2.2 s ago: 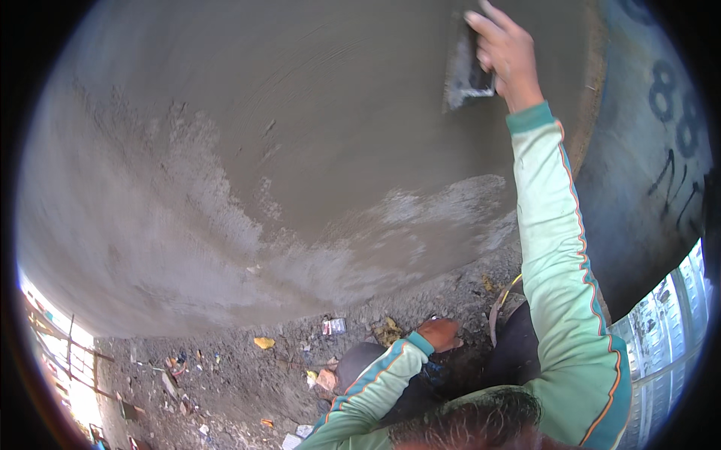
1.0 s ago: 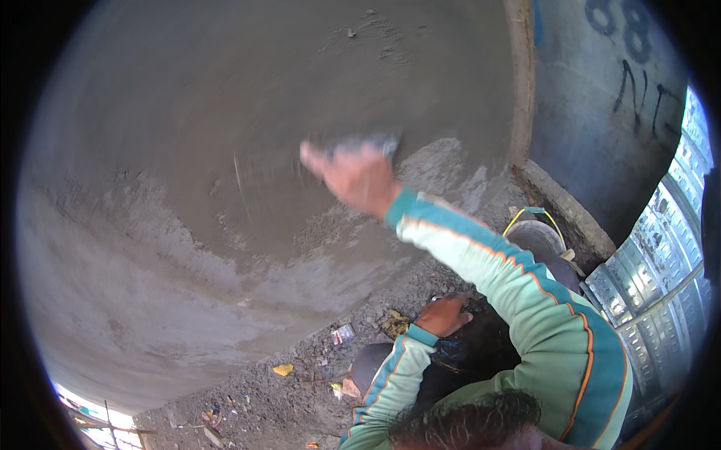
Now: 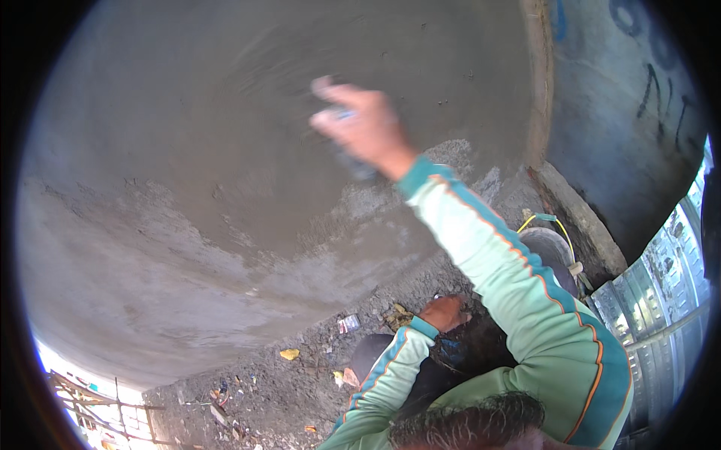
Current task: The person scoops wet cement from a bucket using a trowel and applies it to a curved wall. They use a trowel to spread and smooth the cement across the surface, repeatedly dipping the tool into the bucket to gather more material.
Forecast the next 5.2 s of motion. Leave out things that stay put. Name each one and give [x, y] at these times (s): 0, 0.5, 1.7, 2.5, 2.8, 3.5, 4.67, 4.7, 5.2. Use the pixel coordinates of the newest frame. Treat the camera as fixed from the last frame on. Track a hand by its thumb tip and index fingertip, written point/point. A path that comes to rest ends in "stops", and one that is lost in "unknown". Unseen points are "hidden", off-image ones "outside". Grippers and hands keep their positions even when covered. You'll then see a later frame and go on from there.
rectangular steel finishing trowel: [332, 121] [351, 34] [298, 205] [484, 154] [368, 47] [309, 252] [426, 102] [436, 105] [453, 139]
left hand: [467, 319]/[460, 302] [456, 316]/[449, 298] [469, 323]/[465, 304] [471, 322]/[465, 305] [479, 326]/[475, 303] [475, 329]/[469, 313] [475, 344]/[473, 321] stops
right hand: [325, 124]/[327, 95] [350, 47]/[347, 11] [278, 215]/[257, 202] [488, 136]/[496, 130] [366, 33]/[379, 4] [318, 255]/[299, 246] [428, 113]/[438, 86] [440, 116]/[452, 92] [458, 128]/[467, 115]

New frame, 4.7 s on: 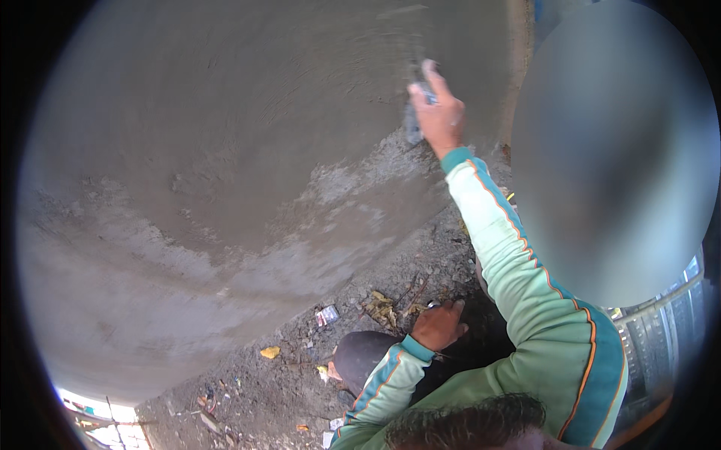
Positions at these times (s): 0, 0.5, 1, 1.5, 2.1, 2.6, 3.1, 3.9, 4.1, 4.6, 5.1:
rectangular steel finishing trowel: [415, 79] [432, 115] [288, 144] [466, 129] [158, 138] [148, 123] [468, 10] [321, 240] [365, 48] [318, 115] [428, 55]
left hand: [465, 327]/[460, 304] [465, 324]/[459, 302] [462, 315]/[455, 294] [467, 317]/[461, 297] [474, 318]/[471, 292] [459, 312]/[452, 294] [468, 319]/[463, 296] [466, 314]/[462, 298] [465, 312]/[458, 289] [473, 315]/[466, 291] [461, 315]/[452, 297]
right hand: [419, 90]/[432, 65] [438, 103]/[445, 90] [308, 149]/[282, 129] [474, 116]/[478, 114] [161, 174]/[149, 141] [161, 119]/[138, 109] outside [321, 240]/[311, 227] [374, 69]/[367, 41] [346, 133]/[337, 107] [428, 67]/[442, 47]

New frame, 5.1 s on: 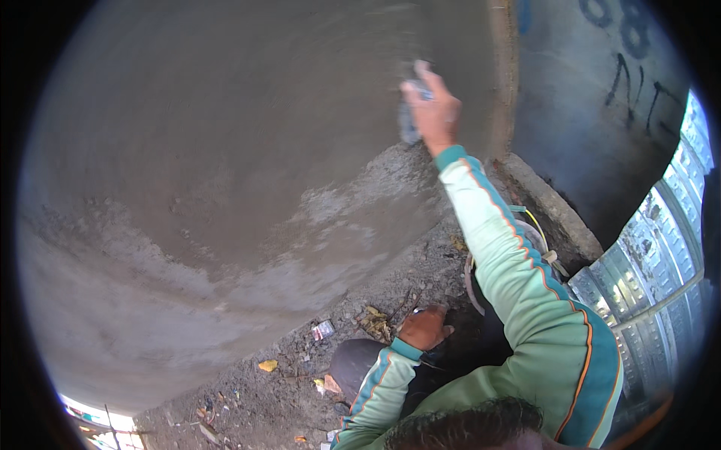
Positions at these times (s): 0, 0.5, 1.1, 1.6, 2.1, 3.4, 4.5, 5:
rectangular steel finishing trowel: [408, 79] [402, 93] [236, 107] [442, 91] [279, 32] [202, 148] [402, 262] [442, 259]
pointed trowel with wooden handle: [548, 258] [548, 258] [548, 258] [548, 258] [548, 258] [548, 258] [548, 258] [526, 262]
left hand: [450, 328]/[441, 311] [450, 326]/[441, 307] [448, 326]/[440, 307] [456, 329]/[449, 309] [465, 331]/[460, 305] [461, 321]/[453, 308] [398, 267]/[409, 260] [441, 266]/[456, 266]
right hand: [408, 91]/[421, 69] [410, 89]/[418, 75] [258, 120]/[237, 99] [447, 68]/[450, 63] [265, 19]/outside [213, 151]/[197, 136] [505, 241]/[505, 236] [527, 262]/[528, 259]

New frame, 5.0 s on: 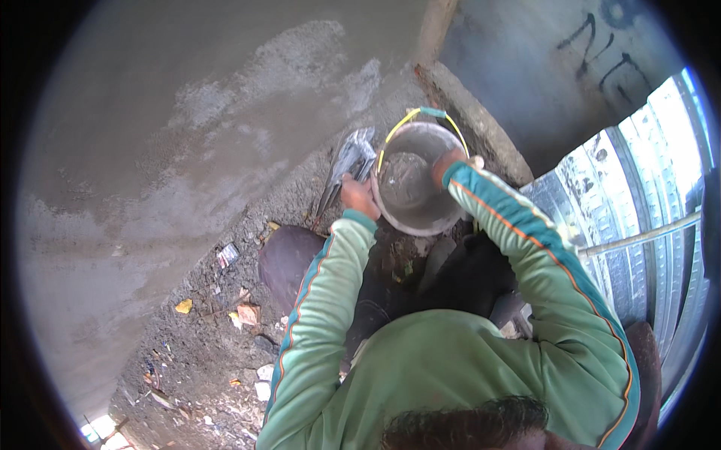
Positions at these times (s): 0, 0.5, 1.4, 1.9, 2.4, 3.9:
rectangular steel finishing trowel: [345, 166] [354, 164] [323, 160] [338, 174] [305, 182] [241, 170]
pointed trowel with wooden handle: [442, 174] [421, 190] [428, 166] [354, 105] [377, 87] hidden
cement bucket with yellow handle: [419, 178] [425, 175] [410, 165] stops
left hand: [344, 174]/[362, 175] [350, 172]/[379, 163] [319, 165]/[330, 159] [338, 177]/[348, 159] [296, 189]/[313, 165] [260, 159]/[259, 167]
right hand: [444, 175]/[444, 173] [430, 206]/[431, 202] [457, 173]/[449, 174] [390, 134]/[381, 121] [419, 91]/[412, 77] [277, 204]/[249, 174]

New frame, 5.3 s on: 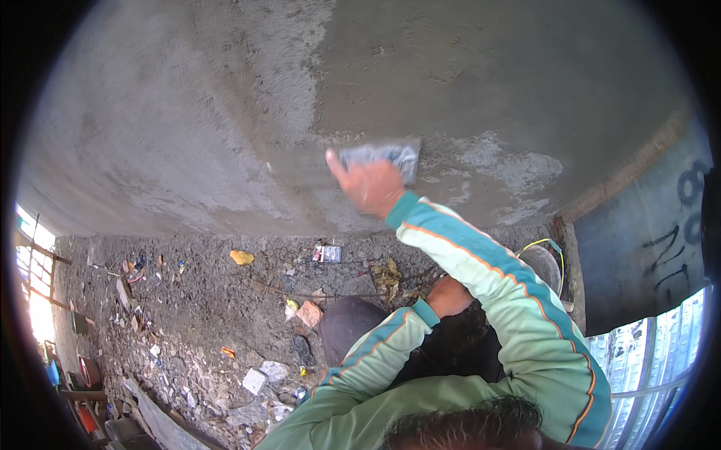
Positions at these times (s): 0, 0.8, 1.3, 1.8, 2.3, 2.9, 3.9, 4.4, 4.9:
rectangular steel finishing trowel: [351, 164] [412, 186] [345, 55] [457, 95] [545, 97] [350, 157] [398, 7] [354, 66] [593, 26]
left hand: [480, 290]/[477, 271] [484, 297]/[478, 281] [478, 298]/[473, 284] [475, 301]/[470, 284] [481, 306]/[478, 288] [475, 298]/[469, 282] [468, 281]/[462, 268] [478, 287]/[470, 273] [469, 287]/[462, 274]
right hand: [351, 170]/[334, 150] [410, 188]/[400, 166] [383, 75]/[379, 48] [472, 107]/[457, 87] [539, 121]/[547, 99] [353, 168]/[341, 144] [451, 14]/outside [399, 78]/[390, 52] [589, 21]/[591, 3]

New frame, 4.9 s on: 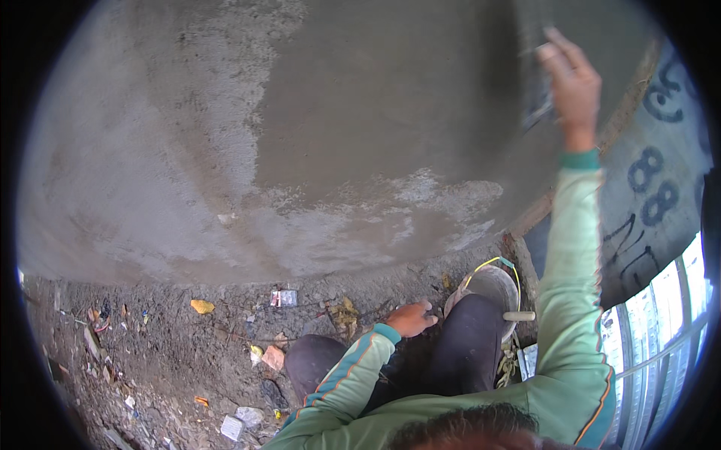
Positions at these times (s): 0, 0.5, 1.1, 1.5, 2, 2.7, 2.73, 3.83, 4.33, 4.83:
rectangular steel finishing trowel: [536, 58] [386, 236] [421, 174] [571, 65] [358, 149] [353, 174] [372, 197] [416, 277] [437, 272] [450, 282]
pointed trowel with wooden handle: [514, 316] [514, 316] [514, 316] [514, 316] hidden hidden hidden [481, 309] [493, 314] [487, 324]
left hand: [433, 319]/[425, 307] [442, 318]/[435, 305] [449, 321]/[441, 308] [449, 323]/[440, 305] [458, 314]/[444, 290] [451, 294]/[444, 290] [451, 295]/[445, 292] [419, 285]/[427, 292] [435, 273]/[440, 277] [443, 278]/[448, 281]
right hand: [532, 55]/[536, 35] [397, 239]/[388, 226] [433, 191]/[433, 172] [576, 55]/[576, 46] [348, 142]/[336, 117] [361, 183]/[351, 167] [375, 208]/[374, 200] [482, 326]/[485, 317] [499, 315]/[498, 315] [483, 323]/[478, 327]

